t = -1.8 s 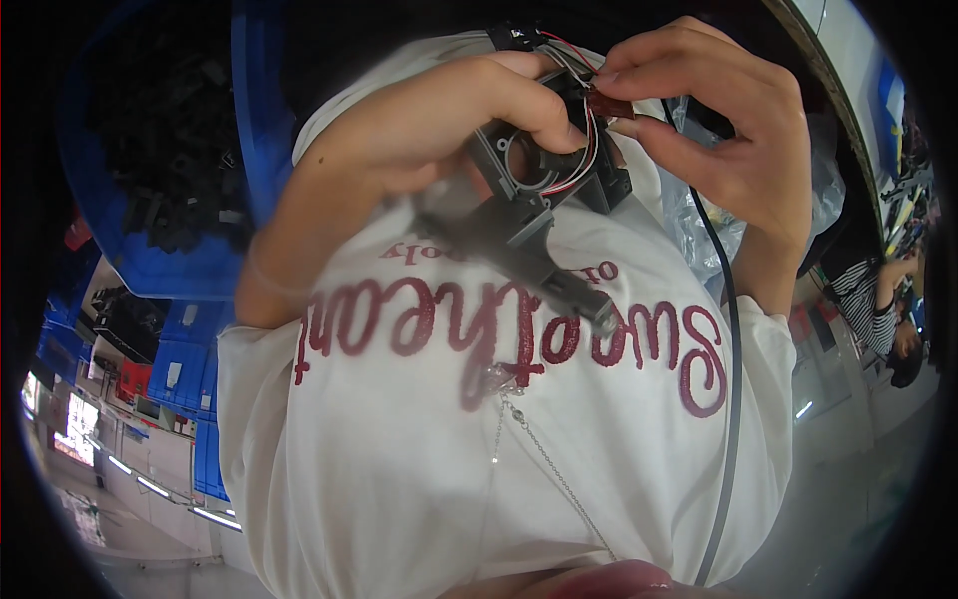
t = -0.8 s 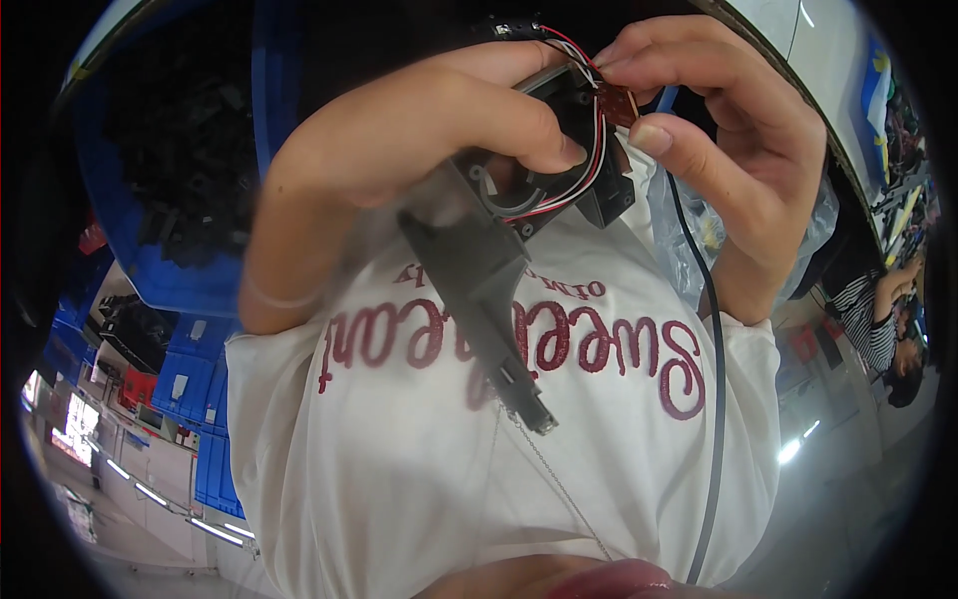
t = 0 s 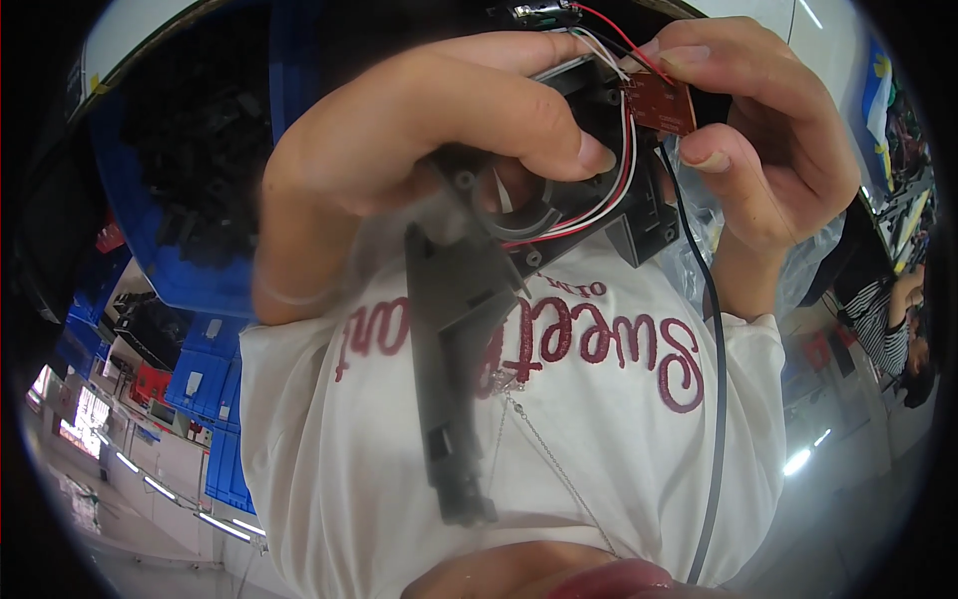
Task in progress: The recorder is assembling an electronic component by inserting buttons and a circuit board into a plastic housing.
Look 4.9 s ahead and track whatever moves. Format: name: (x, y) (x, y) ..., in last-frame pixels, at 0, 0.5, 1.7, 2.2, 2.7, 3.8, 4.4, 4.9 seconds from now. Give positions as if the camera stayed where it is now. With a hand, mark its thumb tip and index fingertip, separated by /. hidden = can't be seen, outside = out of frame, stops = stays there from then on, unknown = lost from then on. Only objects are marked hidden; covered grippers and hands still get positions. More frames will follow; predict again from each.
dark gray plastic housing: (531, 222) (533, 209) (542, 192) (540, 192) (550, 198) (569, 195) (612, 174) (616, 162)
brown circuit board with orange button: (659, 103) (652, 97) (655, 78) (642, 72) (649, 90) (637, 60) (658, 45) (639, 28)
small black wired component: (539, 13) (532, 7) outside outside (511, 4) outside outside hidden
left hand: (571, 133)/(603, 148) (570, 131)/(604, 121) (570, 94)/(612, 111) (586, 109)/(617, 121) (581, 139)/(613, 83) (630, 138)/(622, 71) outside/(660, 53) outside/(673, 93)
right hand: (694, 152)/(699, 54) (651, 156)/(680, 46) (659, 108)/(681, 27) (642, 124)/(660, 28) (650, 69)/outside (636, 77)/(655, 16) (700, 125)/outside (709, 175)/outside

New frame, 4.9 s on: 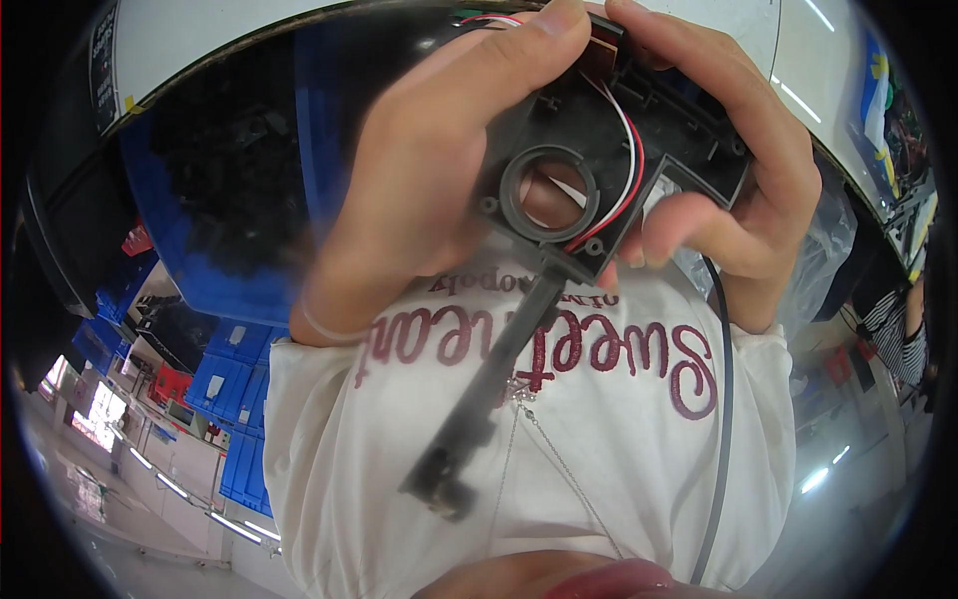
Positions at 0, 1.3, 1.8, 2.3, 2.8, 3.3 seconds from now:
dark gray plastic housing: (584, 180) (528, 141) (591, 214) (573, 199) (558, 159) (580, 168)
brown circuit board with orange button: (599, 57) (447, 1) (625, 67) (575, 50) outside (574, 24)
round green speaker: (470, 22) (285, 48) (421, 4) (542, 24) (723, 112) (767, 4)
small black wired component: hidden (281, 94) (393, 74) (367, 75) (348, 61) (390, 61)
left hand: (547, 6)/(644, 112) outside (641, 115)/(616, 46) (600, 97)/(598, 39) (508, 10)/outside (578, 88)/(600, 12)
right hand: (637, 185)/outside (586, 397)/(610, 283) outside outside (764, 178)/(741, 67) (759, 12)/outside

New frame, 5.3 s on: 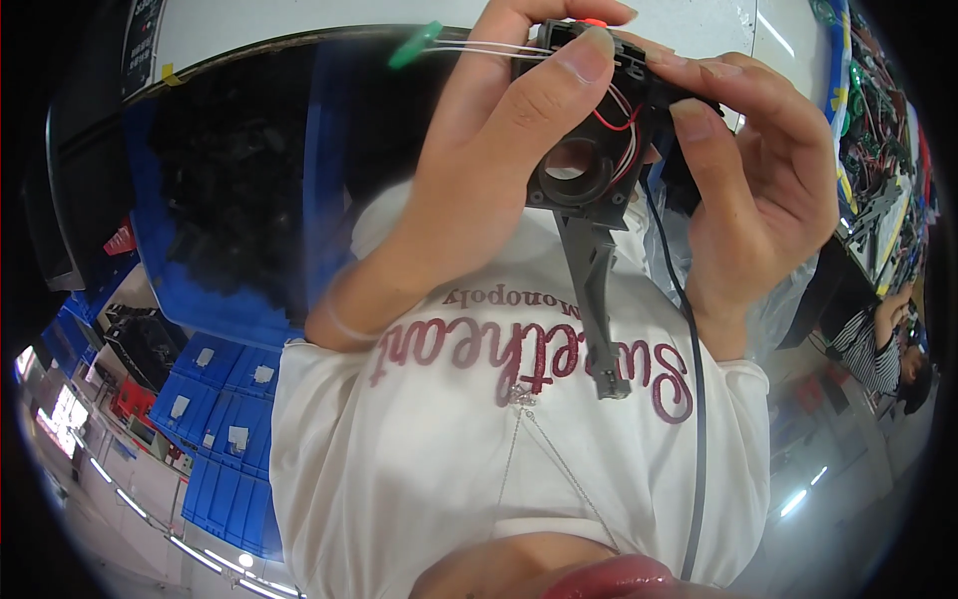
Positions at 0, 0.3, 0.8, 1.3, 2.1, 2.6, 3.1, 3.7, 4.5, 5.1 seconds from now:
dark gray plastic housing: (596, 150) (595, 155) (588, 149) (586, 159) (623, 188) (612, 181) (584, 90) (583, 131) (576, 126) (558, 122)
brown circuit board with orange button: (593, 33) (576, 41) (564, 60) (566, 80) (650, 81) hidden hidden (596, 30) (581, 17) (546, 15)
round green speaker: (415, 45) (402, 60) (400, 77) (407, 87) (479, 68) hidden hidden (635, 78) (700, 40) (617, 150)
small black wired component: (674, 87) (641, 82) (639, 76) (637, 90) hidden hidden hidden hidden (661, 70) (629, 53)
left hand: (592, 37)/(609, 32) (571, 46)/(589, 24) (555, 86)/(569, 29) (561, 111)/(571, 37) (658, 105)/(661, 72) (636, 101)/(639, 64) outside (523, 38)/(582, 28) (579, 66)/(608, 8) (555, 84)/(594, 2)
right hand: (691, 113)/(726, 76) (651, 88)/(687, 70) (649, 103)/(680, 105) (639, 102)/(654, 63) outside (481, 99)/(499, 116) outside (646, 141)/(620, 80) (702, 147)/(694, 112) (636, 181)/(626, 139)

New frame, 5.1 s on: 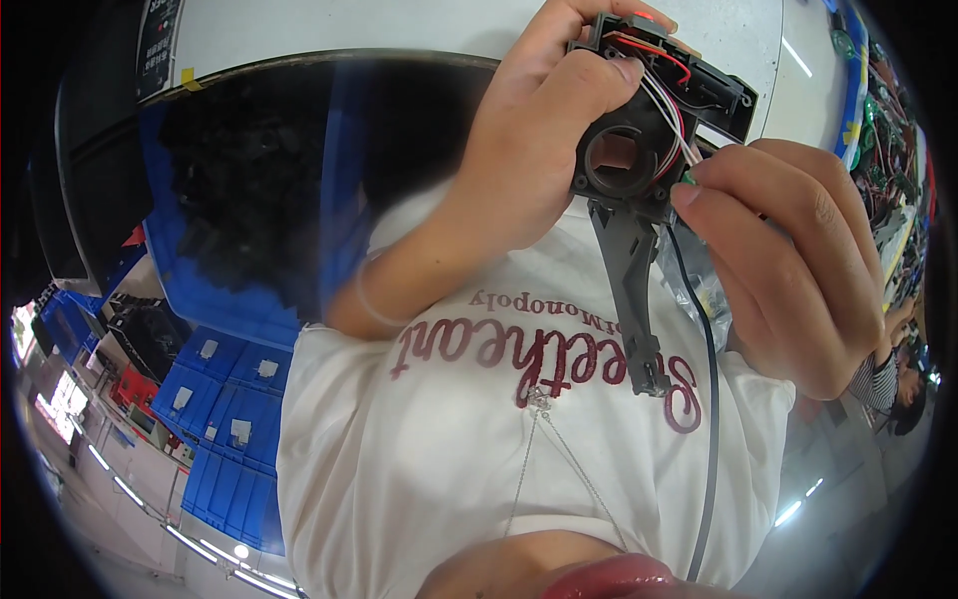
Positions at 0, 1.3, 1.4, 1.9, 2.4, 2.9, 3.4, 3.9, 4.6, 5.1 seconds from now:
dark gray plastic housing: (636, 142) (625, 183) (630, 182) (638, 169) (644, 160) (655, 149) (664, 157) (663, 153) (661, 164) (659, 169)
brown circuit board with orange button: (638, 33) hidden hidden hidden hidden (639, 54) (636, 59) (639, 64) (654, 74) (657, 78)
round green speaker: (690, 180) (634, 191) (633, 183) (629, 161) (630, 154) (643, 160) (652, 162) (653, 162) (653, 170) (655, 177)
left hand: (643, 106)/(680, 28) (564, 140)/(586, 110) (573, 123)/(615, 35) outside/(679, 41) (699, 44)/(628, 3) (760, 136)/outside (771, 168)/(677, 10) (762, 173)/(674, 12) (747, 184)/(670, 14) (728, 182)/(658, 13)
right hand: (698, 210)/(709, 173) (752, 233)/(759, 180) (845, 239)/(856, 215) (761, 201)/(771, 180) (681, 166)/(677, 147) (731, 203)/(721, 158) (731, 220)/(708, 164) (742, 197)/(715, 138) (710, 149)/(700, 105) (706, 186)/(682, 127)

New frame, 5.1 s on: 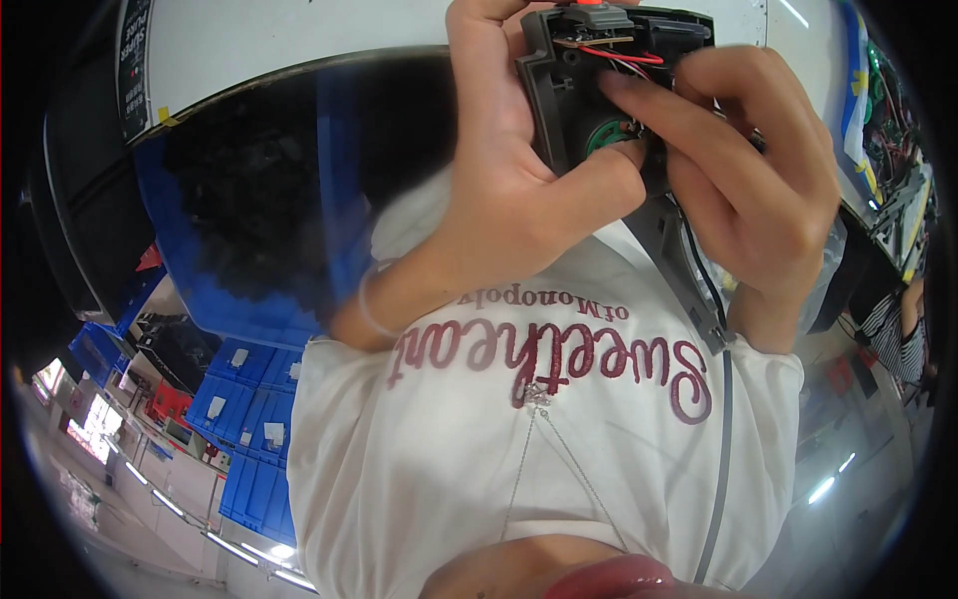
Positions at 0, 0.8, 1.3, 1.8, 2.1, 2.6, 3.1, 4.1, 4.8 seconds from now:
dark gray plastic housing: (617, 132) (621, 125) (626, 128) (627, 138) (632, 140) (622, 128) (623, 127) (643, 151) (698, 157)
brown circuit board with orange button: (593, 30) (595, 20) (603, 27) (625, 49) (632, 54) (613, 35) (613, 33) (618, 37) (674, 41)
round green speaker: (614, 142) (619, 132) (622, 135) (624, 148) (629, 152) (620, 137) (620, 134) (635, 169) (684, 175)
small black wired component: (674, 33) (680, 29) (686, 35) (684, 47) (691, 59) (682, 49) (683, 46) (704, 71) (749, 85)
left hand: (693, 133)/outside (681, 142)/outside (672, 143)/outside (676, 150)/outside (671, 150)/outside (653, 148)/outside (641, 149)/outside (651, 172)/outside (695, 186)/outside
right hand: (688, 143)/(640, 80) (701, 168)/(640, 80) (722, 164)/(673, 74) (702, 193)/(663, 75) (713, 211)/(668, 90) (723, 212)/(656, 97) (719, 210)/(659, 103) (845, 259)/(832, 228) (653, 152)/(646, 153)

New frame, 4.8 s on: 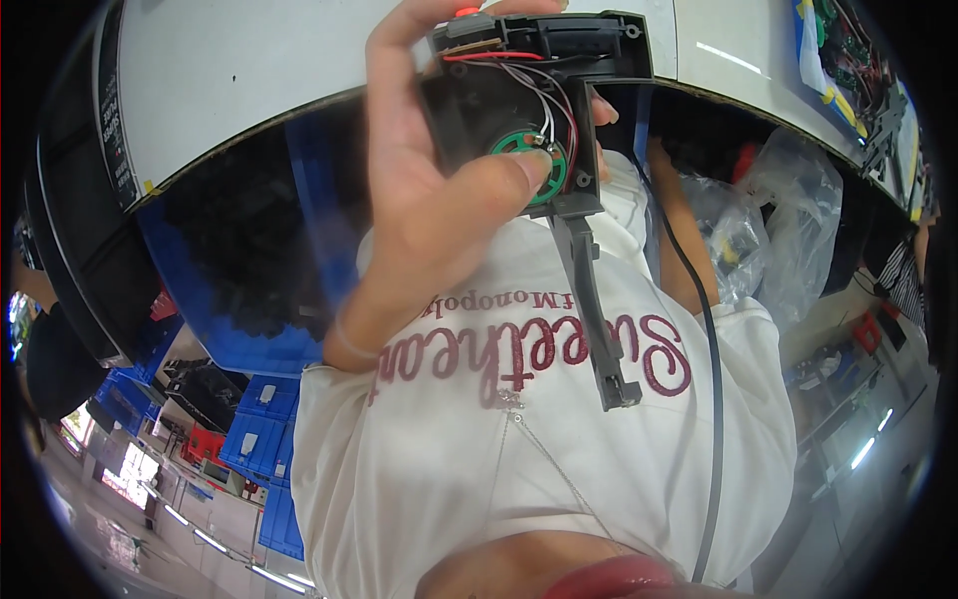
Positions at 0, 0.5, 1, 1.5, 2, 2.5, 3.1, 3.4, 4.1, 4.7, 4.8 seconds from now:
dark gray plastic housing: (539, 142) (493, 136) (389, 153) (354, 144) (386, 126) (436, 119) (458, 122) (465, 128) (455, 137) (420, 147) (433, 147)
brown circuit board with orange button: (470, 39) (421, 38) (294, 79) (269, 75) (310, 35) (368, 10) (393, 0) (393, 4) (388, 20) (355, 42) (368, 38)
round green speaker: (527, 166) (484, 161) (387, 179) (354, 170) (389, 147) (425, 119) (444, 119) (447, 123) (434, 130) (423, 155) (434, 156)
small black wired component: (576, 40) (527, 26) (387, 36) (341, 32) (376, 3) (420, 2) (467, 4) (466, 6) (463, 11) (420, 31) (432, 34)
left hand: (542, 173)/outside (497, 163)/outside (386, 176)/(310, 8) (345, 169)/(276, 23) (383, 128)/outside (442, 134)/outside (448, 149)/(367, 14) (459, 144)/(388, 18) (460, 159)/(392, 16) (456, 155)/(381, 11) (466, 151)/(389, 5)
right hand: (631, 132)/(625, 134) (660, 134)/(670, 124) (680, 31)/outside (617, 48)/outside outside (397, 23)/outside (410, 38)/outside (401, 43)/(323, 2) (414, 36)/outside (636, 15)/outside (603, 35)/outside

